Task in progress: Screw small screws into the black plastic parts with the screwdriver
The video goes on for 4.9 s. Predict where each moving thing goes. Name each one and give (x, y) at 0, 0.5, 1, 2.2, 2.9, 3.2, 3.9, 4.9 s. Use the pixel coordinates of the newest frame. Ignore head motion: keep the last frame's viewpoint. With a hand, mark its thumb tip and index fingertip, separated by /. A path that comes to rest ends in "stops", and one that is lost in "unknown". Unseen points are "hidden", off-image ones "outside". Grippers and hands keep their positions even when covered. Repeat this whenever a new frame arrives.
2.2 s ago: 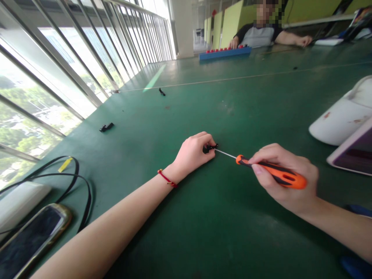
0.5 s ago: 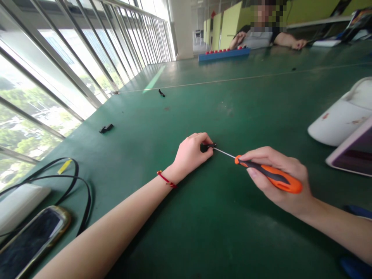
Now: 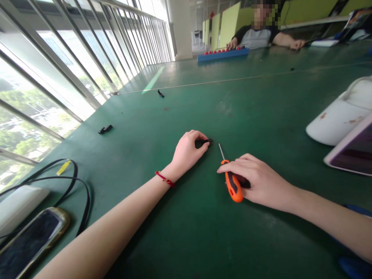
orange and black screwdriver: (230, 177) (230, 178) (230, 178) (231, 177) (248, 151) (249, 153) (254, 151) (248, 156)
small black plastic part: (203, 143) (206, 144) (203, 142) (202, 141) (232, 153) (232, 154) (206, 144) (103, 146)
left hand: (207, 144)/(208, 142) (209, 146)/(210, 143) (204, 139)/(205, 142) (205, 140)/(207, 141) (232, 156)/(231, 152) (233, 158)/(231, 153) (209, 146)/(207, 146) (111, 146)/(106, 148)
right hand: (236, 182)/(220, 175) (236, 182)/(220, 176) (235, 182)/(220, 175) (236, 182)/(221, 175) (235, 161)/(235, 152) (237, 160)/(236, 156) (242, 156)/(239, 152) (239, 164)/(234, 160)

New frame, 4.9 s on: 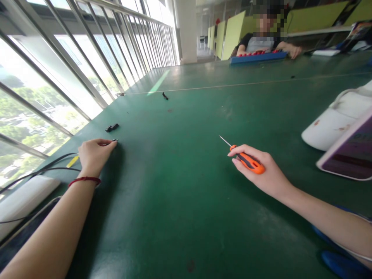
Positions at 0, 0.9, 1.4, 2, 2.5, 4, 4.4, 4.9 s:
orange and black screwdriver: (244, 157) (241, 160) (241, 160) (241, 161) (257, 163) (265, 158) (264, 157) (265, 147)
small black plastic part: (110, 143) (113, 143) (114, 143) (114, 143) (192, 142) (213, 148) stops
left hand: (118, 143)/(113, 145) (113, 145)/(108, 143) (113, 144)/(108, 143) (113, 144)/(110, 143) (194, 146)/(195, 145) (214, 149)/(217, 149) stops
right hand: (235, 163)/(231, 160) (231, 166)/(228, 164) (232, 167)/(228, 164) (231, 167)/(228, 164) (244, 161)/(244, 155) (248, 154)/(254, 145) (250, 155)/(258, 143) (251, 158)/(269, 134)

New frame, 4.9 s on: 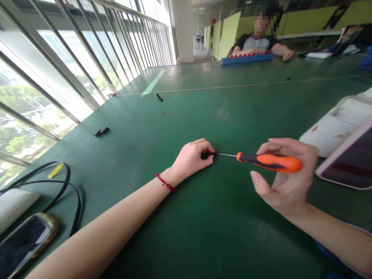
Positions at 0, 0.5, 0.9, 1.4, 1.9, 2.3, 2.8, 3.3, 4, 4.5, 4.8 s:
orange and black screwdriver: (264, 160) (264, 174) (263, 176) (264, 177) (263, 176) (265, 176) (263, 175) (265, 174) (264, 175) (262, 174) (262, 177)
right hand: (250, 170)/(269, 147) (246, 170)/(248, 163) (249, 169)/(252, 173) (249, 170)/(252, 173) (249, 170)/(253, 175) (250, 168)/(253, 173) (250, 171)/(252, 174) (247, 168)/(253, 157) (245, 170)/(253, 155) (247, 171)/(255, 156) (246, 173)/(246, 159)

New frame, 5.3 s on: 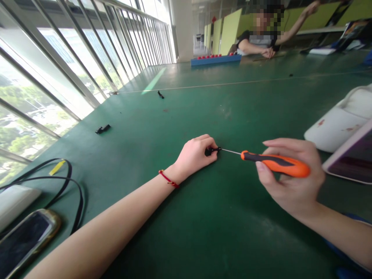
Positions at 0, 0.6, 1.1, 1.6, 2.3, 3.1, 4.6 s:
orange and black screwdriver: (270, 161) (270, 169) (270, 169) (270, 165) (271, 167) (267, 158) (260, 156)
left hand: (214, 153)/(216, 152) (213, 153)/(216, 153) (213, 153)/(216, 153) (214, 153)/(216, 153) (213, 153)/(216, 153) (213, 153)/(215, 153) (216, 152)/(219, 139)
right hand: (254, 164)/(264, 147) (251, 165)/(275, 135) (249, 166)/(254, 151) (252, 165)/(262, 147) (249, 163)/(256, 150) (252, 165)/(266, 146) (249, 158)/(248, 153)

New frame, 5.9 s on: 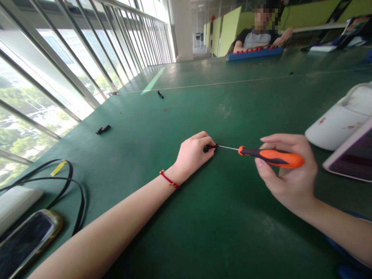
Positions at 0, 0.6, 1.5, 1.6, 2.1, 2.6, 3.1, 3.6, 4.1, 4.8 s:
orange and black screwdriver: (266, 155) (265, 163) (265, 158) (264, 163) (262, 157) (263, 166) (256, 162) (250, 165) stops
left hand: (212, 149)/(215, 150) (211, 151)/(214, 151) (211, 151)/(213, 152) (211, 151)/(213, 151) (210, 151)/(212, 151) (211, 151)/(212, 151) (209, 145)/(210, 144) stops
right hand: (255, 160)/(263, 144) (250, 161)/(254, 150) (248, 161)/(261, 139) (245, 161)/(253, 144) (247, 162)/(255, 144) (244, 164)/(251, 146) (243, 162)/(242, 158) (238, 168)/(236, 163) (240, 168)/(237, 165) (242, 167)/(239, 165)

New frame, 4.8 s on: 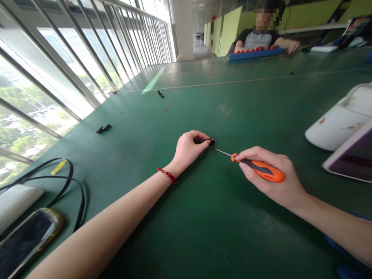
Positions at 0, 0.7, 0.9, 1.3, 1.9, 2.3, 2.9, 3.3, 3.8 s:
orange and black screwdriver: (253, 165) (260, 163) (260, 163) (260, 161) (261, 161) (259, 163) (260, 151) (259, 161) (253, 154)
right hand: (242, 167)/(239, 165) (247, 162)/(248, 159) (246, 162)/(247, 159) (247, 162)/(249, 160) (246, 161)/(248, 159) (245, 163)/(247, 160) (250, 159)/(263, 134) (248, 160)/(255, 141) (243, 157)/(238, 153)

